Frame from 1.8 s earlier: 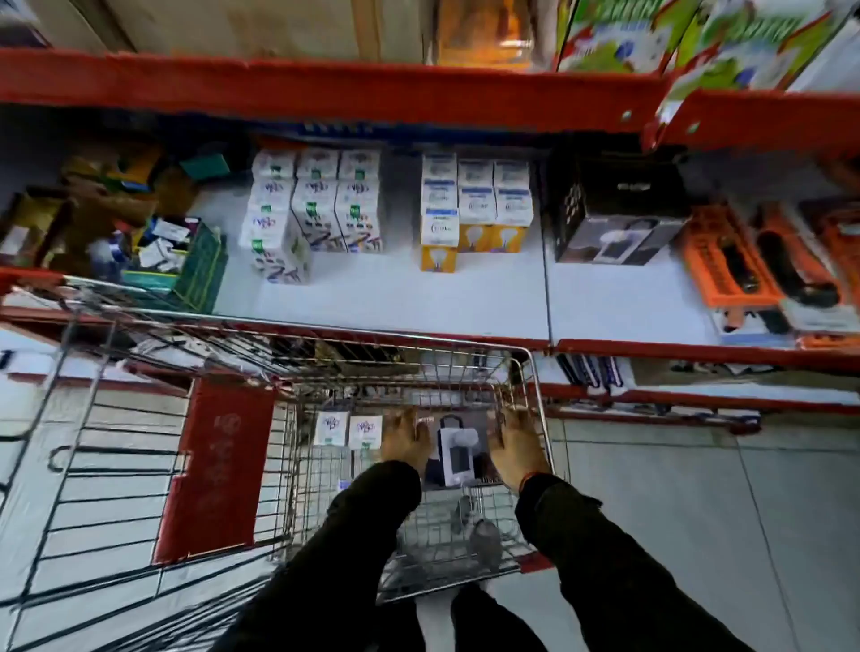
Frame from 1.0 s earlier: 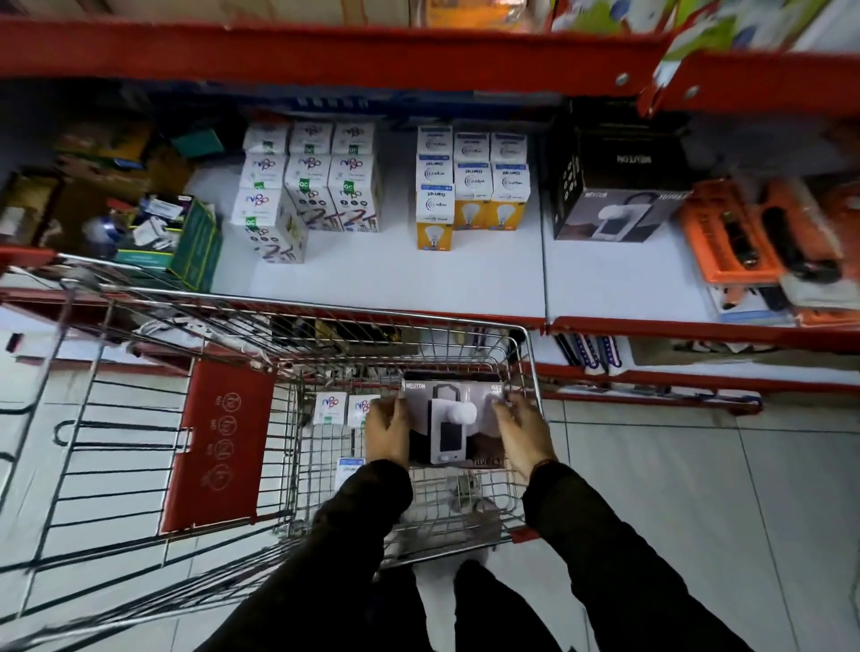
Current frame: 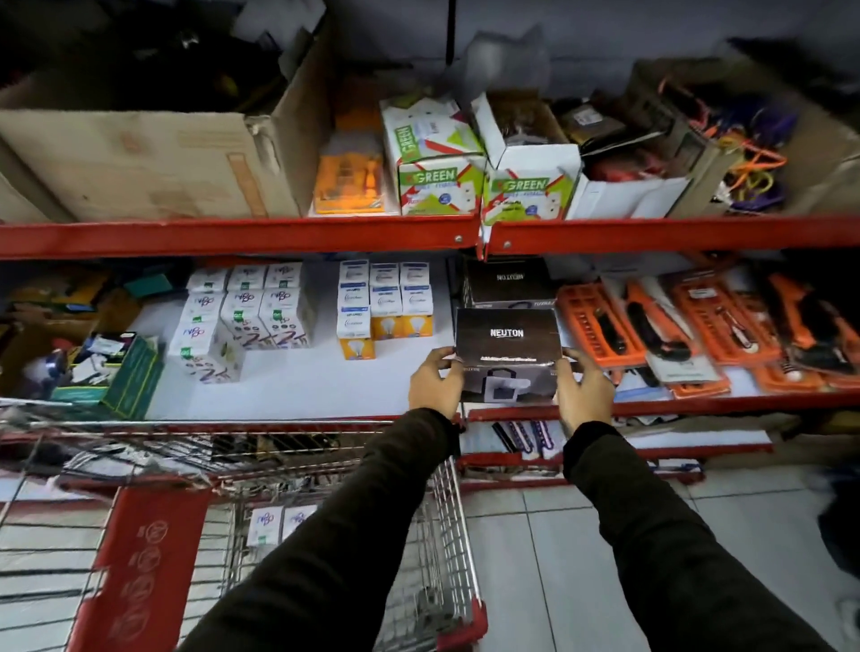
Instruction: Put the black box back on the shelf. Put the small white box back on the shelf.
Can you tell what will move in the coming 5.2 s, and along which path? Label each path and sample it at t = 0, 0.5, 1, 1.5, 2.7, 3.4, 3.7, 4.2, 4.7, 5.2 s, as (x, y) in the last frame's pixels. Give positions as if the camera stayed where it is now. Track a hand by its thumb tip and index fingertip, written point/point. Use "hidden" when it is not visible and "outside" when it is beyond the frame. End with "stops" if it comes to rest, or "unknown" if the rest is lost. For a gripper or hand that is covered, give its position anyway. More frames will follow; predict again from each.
black Neuton box: (508, 355) (523, 347) (530, 345) stops
small white Nippo box: (265, 527) (265, 527) (265, 527) hidden (250, 513) (225, 414) (232, 361) (246, 355) stops
small white Nippo box: (298, 520) (298, 520) (298, 520) (298, 520) (284, 506) (276, 378) (282, 352) stops
left hand: (457, 361)/(459, 354) (483, 360)/(475, 352) (410, 400)/(411, 378) (271, 498)/(269, 469) (244, 538)/(242, 486) (221, 424)/(225, 381) (230, 383)/(230, 338) (230, 359)/(242, 324) (233, 401)/(235, 368) (267, 555)/(279, 510)
right hand: (561, 361)/(556, 354) (573, 359)/(576, 347) (470, 391)/(479, 368) (327, 500)/(333, 469) (277, 539)/(289, 476) (261, 407)/(273, 353) (274, 378)/(280, 329) (284, 360)/(278, 330) (279, 394)/(277, 358) (297, 545)/(302, 500)

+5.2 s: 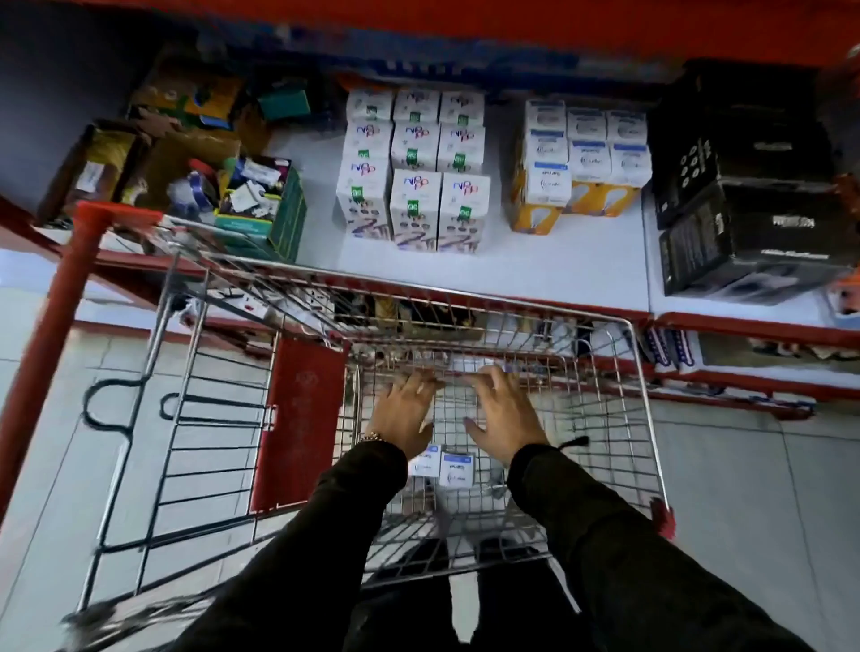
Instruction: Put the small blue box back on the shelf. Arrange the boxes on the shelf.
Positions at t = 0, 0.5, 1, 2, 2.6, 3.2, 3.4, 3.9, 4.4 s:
small blue, white and yellow bulb box: (426, 461) (435, 462) (472, 414) (622, 229) (613, 216) (595, 208) (592, 204) (584, 200) (582, 204)
small blue, white and yellow bulb box: (457, 470) (453, 465) (514, 416) (657, 232) (646, 225) (639, 211) (635, 204) (629, 202) (628, 206)
left hand: (431, 423)/(439, 383) (424, 474)/(432, 437) (464, 436)/(471, 394) (608, 247)/(622, 199) (613, 224)/(586, 200) (593, 214)/(593, 239) (591, 210)/(593, 234) (587, 205)/(581, 230) (469, 222)/(471, 242)
right hand: (465, 421)/(467, 378) (467, 471)/(456, 443) (513, 443)/(511, 394) (652, 258)/(655, 208) (639, 237)/(668, 216) (642, 230)/(639, 225) (637, 221)/(635, 216) (636, 215)/(625, 221) (569, 240)/(558, 251)

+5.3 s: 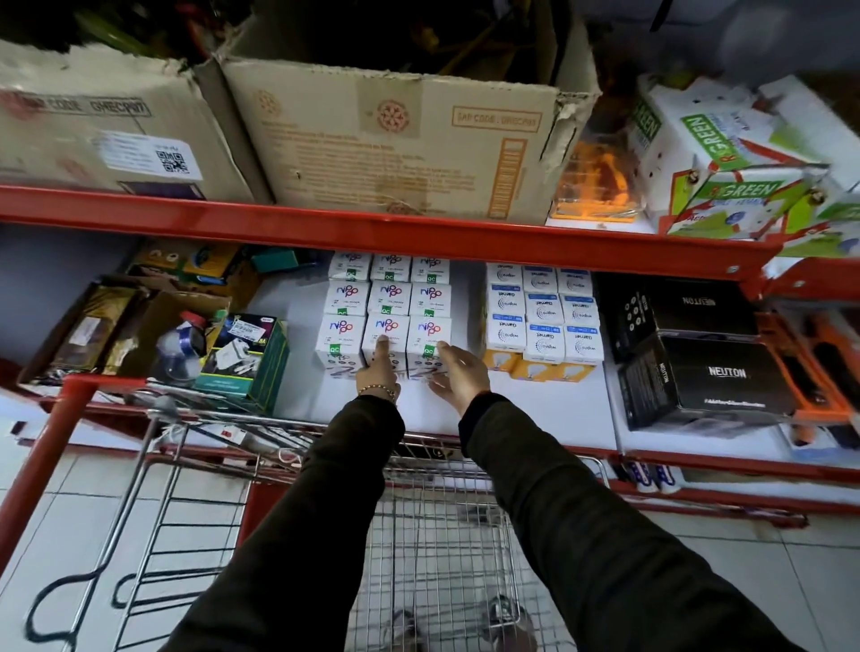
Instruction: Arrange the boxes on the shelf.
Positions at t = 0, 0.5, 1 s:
left hand: (386, 339)/(383, 362) (470, 379)/(467, 394) (685, 395)/(659, 389)
right hand: (437, 345)/(440, 351) (558, 395)/(550, 401) (770, 423)/(764, 426)

